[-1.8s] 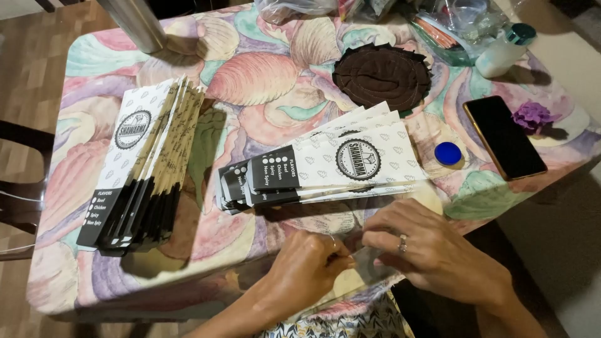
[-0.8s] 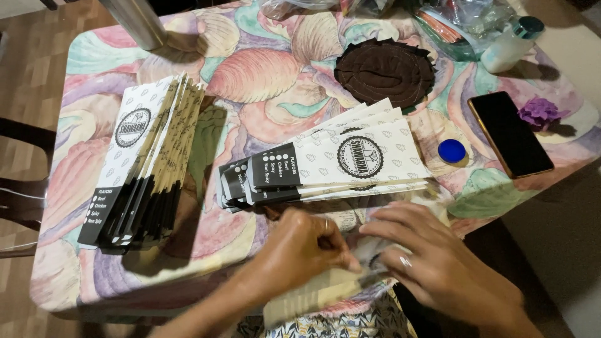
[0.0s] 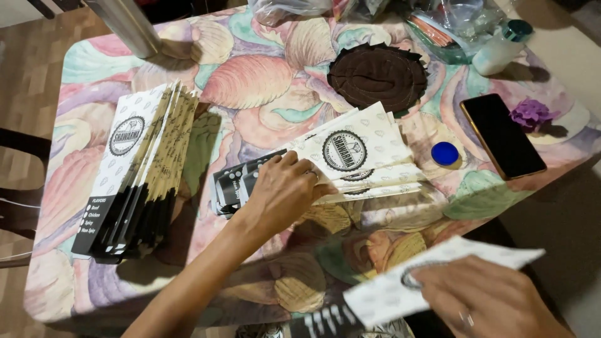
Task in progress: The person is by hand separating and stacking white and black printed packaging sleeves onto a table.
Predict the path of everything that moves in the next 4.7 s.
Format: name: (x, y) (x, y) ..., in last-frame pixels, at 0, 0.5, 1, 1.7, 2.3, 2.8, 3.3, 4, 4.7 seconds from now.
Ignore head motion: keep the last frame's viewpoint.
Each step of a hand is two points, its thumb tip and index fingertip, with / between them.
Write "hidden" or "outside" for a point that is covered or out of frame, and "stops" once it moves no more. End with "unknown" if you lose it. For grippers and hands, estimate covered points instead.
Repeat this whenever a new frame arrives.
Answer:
white and black printed sleeve: (418, 286) (371, 246) (367, 254) (415, 278) (365, 274) (357, 250) (357, 260) (402, 277) (333, 156)
white and black printed sleeve: hidden hidden hidden (328, 145) (323, 167) (320, 168) (320, 168) hidden hidden
left hand: (332, 192)/(306, 189) (333, 242)/(332, 262) (359, 263)/(346, 256) (287, 121)/(286, 127) (324, 186)/(319, 187) (338, 246)/(326, 265) (352, 265)/(336, 260) (297, 136)/(298, 138) (288, 211)/(281, 217)
right hand: (431, 305)/(418, 288) (375, 247)/(371, 239) (375, 252)/(379, 242) (391, 335)/(402, 311) (387, 266)/(386, 271) (363, 251)/(358, 233) (368, 250)/(362, 233) (428, 278)/(422, 282) (350, 141)/(351, 134)

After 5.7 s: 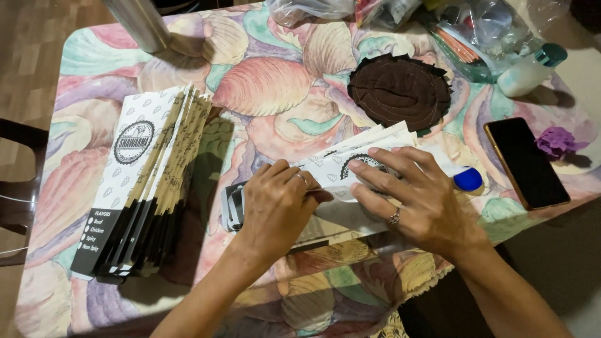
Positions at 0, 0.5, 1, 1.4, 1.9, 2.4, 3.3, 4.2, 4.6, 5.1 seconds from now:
white and black printed sleeve: (343, 188) (376, 222) (414, 157) (339, 182) (336, 186) (339, 181) (365, 178) (358, 195) stops
white and black printed sleeve: hidden (349, 163) (327, 198) hidden hidden hidden hidden hidden hidden hidden
bunch of white and black printed sleeves: (120, 178) (120, 178) (120, 178) (120, 178) (120, 178) (120, 178) (120, 178) (120, 178) (131, 177) (278, 204)
left hand: (323, 189)/(308, 193) (314, 161)/(308, 164) (309, 205)/(319, 199) (328, 243)/(287, 260) (319, 221)/(312, 149) (321, 227)/(316, 142) (336, 214)/(319, 165) (155, 184)/(120, 211) (131, 183)/(107, 183) (202, 262)/(183, 233)
right hand: (364, 193)/(356, 189) (414, 259)/(404, 241) (548, 195)/(536, 167) (364, 225)/(362, 201) (364, 237)/(323, 151) (377, 228)/(328, 151) (324, 224)/(318, 165) (413, 190)/(415, 164) (418, 188)/(419, 169) (463, 225)/(469, 157)

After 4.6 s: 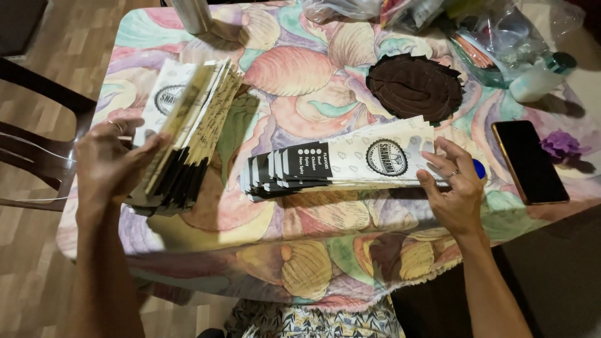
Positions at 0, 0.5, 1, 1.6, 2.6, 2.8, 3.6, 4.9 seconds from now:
bunch of white and black printed sleeves: (169, 127) (296, 126) (357, 192) (351, 208) (394, 261) (414, 301) (373, 248) (398, 315)
white and black printed sleeve: hidden hidden hidden hidden (378, 178) (371, 143) (354, 147) hidden
left hand: (167, 133)/(147, 133) (228, 178)/(220, 144) (320, 199)/(310, 196) (331, 206)/(325, 203) (343, 141)/(348, 146) (341, 109)/(335, 112) (346, 239)/(348, 256) (354, 103)/(345, 111)
right hand: (420, 170)/(423, 153) (453, 188)/(465, 131) (437, 190)/(435, 177) (373, 212)/(379, 194) (418, 288)/(416, 286) (417, 323)/(419, 312) (392, 249)/(381, 230) outside/(409, 333)

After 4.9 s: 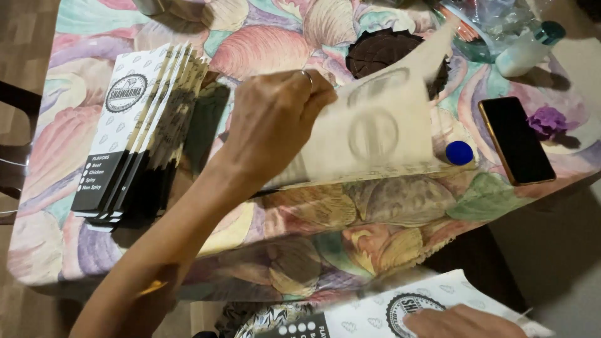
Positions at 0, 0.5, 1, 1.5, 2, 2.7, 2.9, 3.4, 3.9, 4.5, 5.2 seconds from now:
bunch of white and black printed sleeves: (390, 315) (374, 261) (363, 244) (367, 249) (386, 293) (367, 246) (365, 246) (364, 252) (392, 296) (377, 241) (368, 249)
white and black printed sleeve: (357, 127) (335, 133) (331, 135) (331, 135) hidden hidden hidden hidden hidden hidden hidden
white and black printed sleeve: hidden hidden hidden hidden hidden hidden hidden hidden (354, 129) (346, 139) (346, 139)
left hand: (331, 91)/(322, 100) (344, 163)/(326, 170) (337, 234)/(332, 246) (350, 203)/(347, 213) (338, 134)/(321, 140) (345, 235)/(335, 243) (348, 242)/(342, 242) (346, 217)/(344, 225) (337, 104)/(335, 106) (360, 235)/(342, 245) (360, 238)/(349, 243)
right hand: outside/(402, 330) (406, 269)/(397, 273) (380, 245)/(377, 228) (398, 277)/(402, 263) (406, 299)/(407, 292) (384, 242)/(384, 227) (380, 248)/(382, 232) (393, 264)/(386, 256) (423, 293)/(416, 301) (395, 241)/(392, 232) (378, 243)/(381, 225)

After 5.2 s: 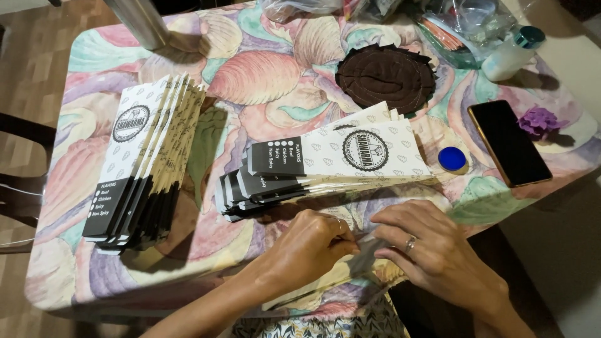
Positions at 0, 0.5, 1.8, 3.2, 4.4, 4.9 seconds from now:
bunch of white and black printed sleeves: (364, 258) (382, 285) (359, 252) (362, 254) (370, 289) (380, 321)
white and black printed sleeve: hidden (358, 188) (323, 146) hidden hidden hidden
white and black printed sleeve: hidden hidden hidden hidden (378, 236) (330, 134)
left hand: (357, 247)/(347, 253) (322, 145)/(329, 158) (343, 243)/(335, 251) (360, 225)/(349, 233) (341, 220)/(345, 229) (317, 113)/(313, 115)
right hand: (373, 251)/(373, 234) (411, 307)/(395, 285) (374, 255)/(378, 239) (405, 262)/(387, 268) (406, 314)/(384, 294) (408, 320)/(407, 324)

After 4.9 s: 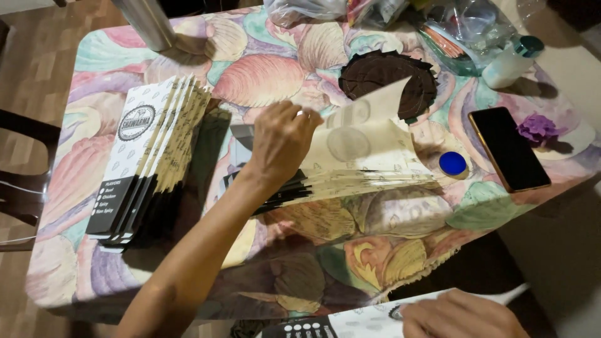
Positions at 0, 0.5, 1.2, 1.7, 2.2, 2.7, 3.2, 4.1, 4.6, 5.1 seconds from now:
bunch of white and black printed sleeves: (380, 321) (363, 281) (363, 258) (364, 266) (363, 275) (390, 305) (384, 286) (368, 259) (364, 259) (334, 278)
white and black printed sleeve: (333, 136) (322, 146) (318, 144) (318, 144) (318, 144) hidden hidden hidden hidden hidden
white and black printed sleeve: hidden hidden hidden hidden hidden (368, 139) (335, 145) (331, 144) (331, 144) hidden
white and black printed sleeve: hidden hidden hidden hidden hidden hidden hidden hidden (411, 266) (343, 134)
left hand: (320, 116)/(316, 117) (328, 158)/(308, 156) (351, 252)/(336, 263) (363, 271)/(353, 268) (369, 272)/(349, 266) (323, 111)/(325, 114) (344, 165)/(311, 170) (362, 276)/(349, 270) (319, 243)/(308, 254) (308, 283)/(292, 278)
right hand: (409, 320)/(407, 325) (398, 287)/(387, 283) (379, 260)/(374, 251) (375, 265)/(377, 254) (387, 273)/(387, 267) (418, 334)/(411, 328) (427, 321)/(403, 294) (381, 275)/(382, 256) (465, 278)/(437, 246) (354, 149)/(338, 137)

